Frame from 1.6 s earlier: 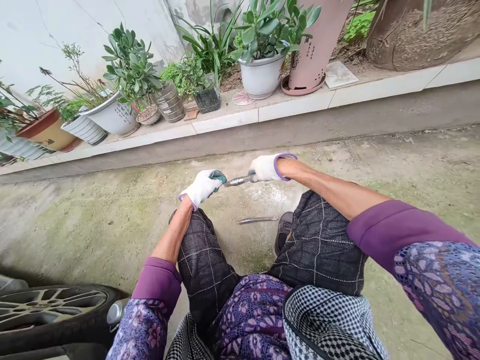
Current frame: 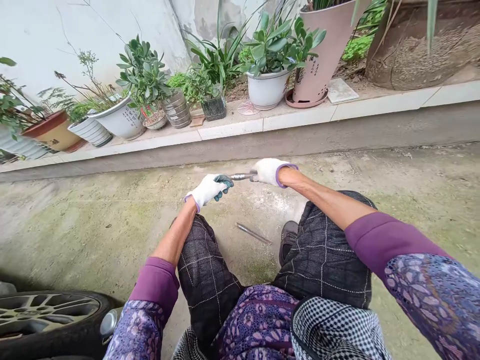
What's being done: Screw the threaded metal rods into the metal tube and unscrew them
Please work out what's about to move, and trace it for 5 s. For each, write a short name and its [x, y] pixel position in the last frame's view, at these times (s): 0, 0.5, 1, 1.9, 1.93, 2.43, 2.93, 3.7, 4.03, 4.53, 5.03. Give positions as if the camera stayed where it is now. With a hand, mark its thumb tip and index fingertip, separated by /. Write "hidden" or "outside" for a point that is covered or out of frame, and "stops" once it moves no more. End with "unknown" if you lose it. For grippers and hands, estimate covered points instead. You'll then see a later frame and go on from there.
long metal rod wrapped with wire: [251, 175] [246, 152] [252, 179] [254, 184] [253, 182] [239, 146] [245, 154] [247, 177] [241, 154] [248, 169] [240, 167]
left hand: [229, 187]/[231, 185] [234, 181]/[234, 181] [233, 189]/[235, 187] [234, 189]/[236, 188] [235, 188]/[236, 187] [228, 174]/[231, 174] [227, 186]/[233, 185] [229, 191]/[233, 190] [225, 179]/[230, 178] [227, 182]/[231, 181] [224, 176]/[228, 174]
right hand: [253, 180]/[256, 179] [246, 159]/[249, 160] [246, 184]/[251, 184] [251, 188]/[255, 186] [251, 185]/[255, 183] [239, 152]/[241, 155] [244, 157]/[247, 156] [242, 184]/[247, 185] [237, 155]/[238, 162] [243, 177]/[246, 176] [237, 173]/[240, 172]

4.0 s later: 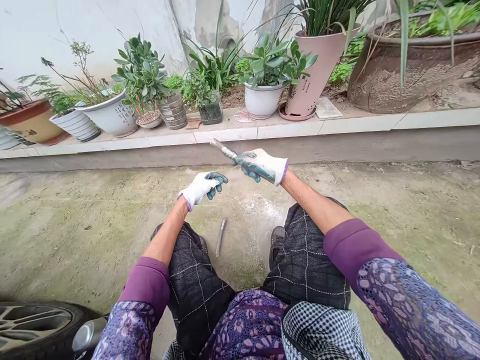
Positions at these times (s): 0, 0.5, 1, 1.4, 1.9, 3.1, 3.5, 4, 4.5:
long metal rod wrapped with wire: [239, 160] [243, 175] [236, 173] [235, 165] [240, 189] [243, 182] [236, 175] [240, 187] [239, 195]
left hand: [222, 183]/[226, 183] [223, 187]/[227, 186] [221, 180]/[225, 179] [221, 184]/[224, 182] [225, 194]/[229, 192] [226, 193]/[230, 190] [226, 187]/[229, 185] [229, 195]/[232, 195] [229, 189]/[230, 188]
right hand: [235, 161]/[235, 168] [238, 182]/[241, 181] [233, 179]/[236, 177] [231, 169]/[235, 172] unknown

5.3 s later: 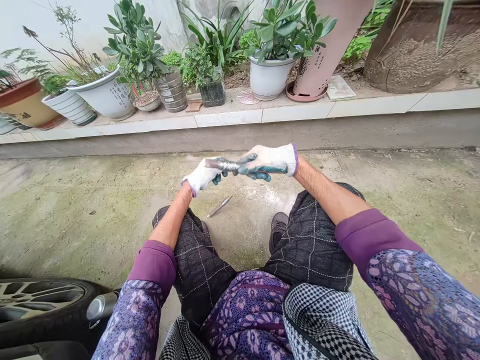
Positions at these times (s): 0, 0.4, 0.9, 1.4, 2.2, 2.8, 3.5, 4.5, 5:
long metal rod wrapped with wire: [240, 167] [244, 173] [239, 164] [244, 160] [243, 177] [240, 153] [247, 175] [242, 153] [247, 173]
short metal rod wrapped with wire: [219, 207] [220, 206] [221, 211] [225, 201] [224, 203] [224, 208] [229, 202] [223, 207] [232, 205]
left hand: [229, 168]/[230, 170] [230, 175]/[232, 176] [229, 170]/[230, 170] [230, 173]/[233, 172] [233, 177]/[234, 178] [231, 172]/[233, 171] [229, 180]/[235, 180] [228, 174]/[233, 173] [226, 177]/[231, 176]
right hand: [236, 172]/[237, 174] [244, 178]/[248, 177] [234, 171]/[236, 172] [244, 168]/[248, 166] [235, 181]/[243, 181] [235, 160]/[239, 160] [241, 184]/[248, 180] [235, 155]/[235, 157] [243, 185]/[243, 180]

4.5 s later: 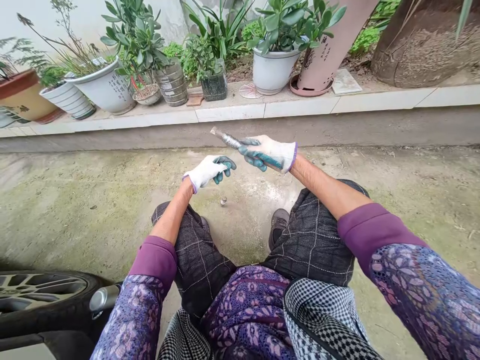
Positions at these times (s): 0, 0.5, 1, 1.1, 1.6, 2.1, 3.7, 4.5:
long metal rod wrapped with wire: [243, 148] [248, 168] [250, 184] [252, 168] [240, 165] [250, 157] [249, 171] [232, 145]
short metal rod wrapped with wire: [223, 202] [231, 201] [232, 201] [235, 203] [227, 202] [227, 201] [231, 196] [225, 206]
left hand: [229, 169]/[233, 168] [226, 172]/[232, 171] [229, 180]/[234, 181] [230, 179]/[236, 179] [230, 170]/[233, 170] [231, 175]/[236, 173] [229, 172]/[233, 170] [223, 161]/[227, 159]
right hand: [236, 150]/[236, 151] [244, 180]/[243, 175] [245, 184]/[253, 182] [249, 175]/[256, 173] [234, 172]/[238, 173] [247, 165]/[252, 163] [249, 177]/[252, 173] [221, 145]/[228, 150]

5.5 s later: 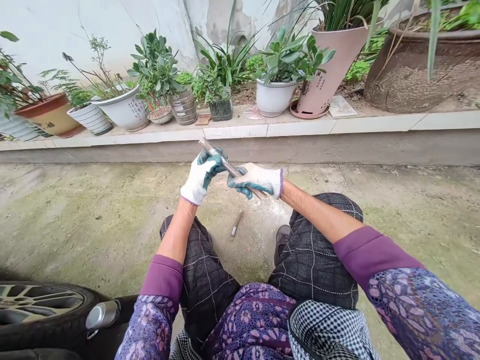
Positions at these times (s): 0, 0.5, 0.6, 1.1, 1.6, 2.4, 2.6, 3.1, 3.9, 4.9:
long metal rod wrapped with wire: [230, 168] [227, 167] [228, 166] [238, 161] [247, 159] [252, 174] [252, 168] [257, 198] [257, 191] [259, 192]
short metal rod wrapped with wire: [236, 225] [227, 219] [226, 220] [233, 220] [223, 221] [237, 221] [243, 227] [234, 223] [239, 227] [239, 227]
left hand: [222, 158]/[220, 151] [222, 164]/[224, 153] [221, 164]/[223, 153] [232, 171]/[234, 166] [233, 174]/[237, 173] [237, 180]/[242, 177] [237, 184]/[242, 182] [235, 188]/[237, 187] [233, 190]/[237, 188] [232, 183]/[235, 182]
right hand: [225, 186]/[232, 182] [229, 186]/[231, 183] [232, 183]/[232, 179] [250, 167]/[246, 159] [250, 174]/[249, 172] [256, 180]/[255, 177] [257, 176]/[255, 175] [265, 203]/[266, 202] [265, 198]/[264, 196] [268, 198]/[268, 198]

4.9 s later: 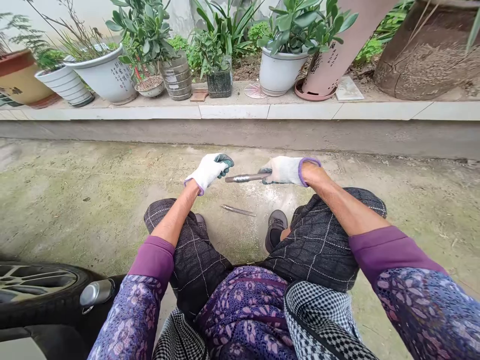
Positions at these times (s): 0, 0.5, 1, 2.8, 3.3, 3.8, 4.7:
long metal rod wrapped with wire: [257, 177] [252, 149] [259, 170] hidden [251, 155] [257, 183] [221, 159]
left hand: [228, 167]/[232, 165] [232, 168]/[238, 166] [233, 174]/[235, 174] [232, 173]/[233, 171] [238, 169]/[238, 167] [230, 181]/[234, 180] [224, 153]/[223, 152]
right hand: [265, 183]/[265, 183] [257, 163]/[253, 156] [264, 178]/[262, 175] unknown

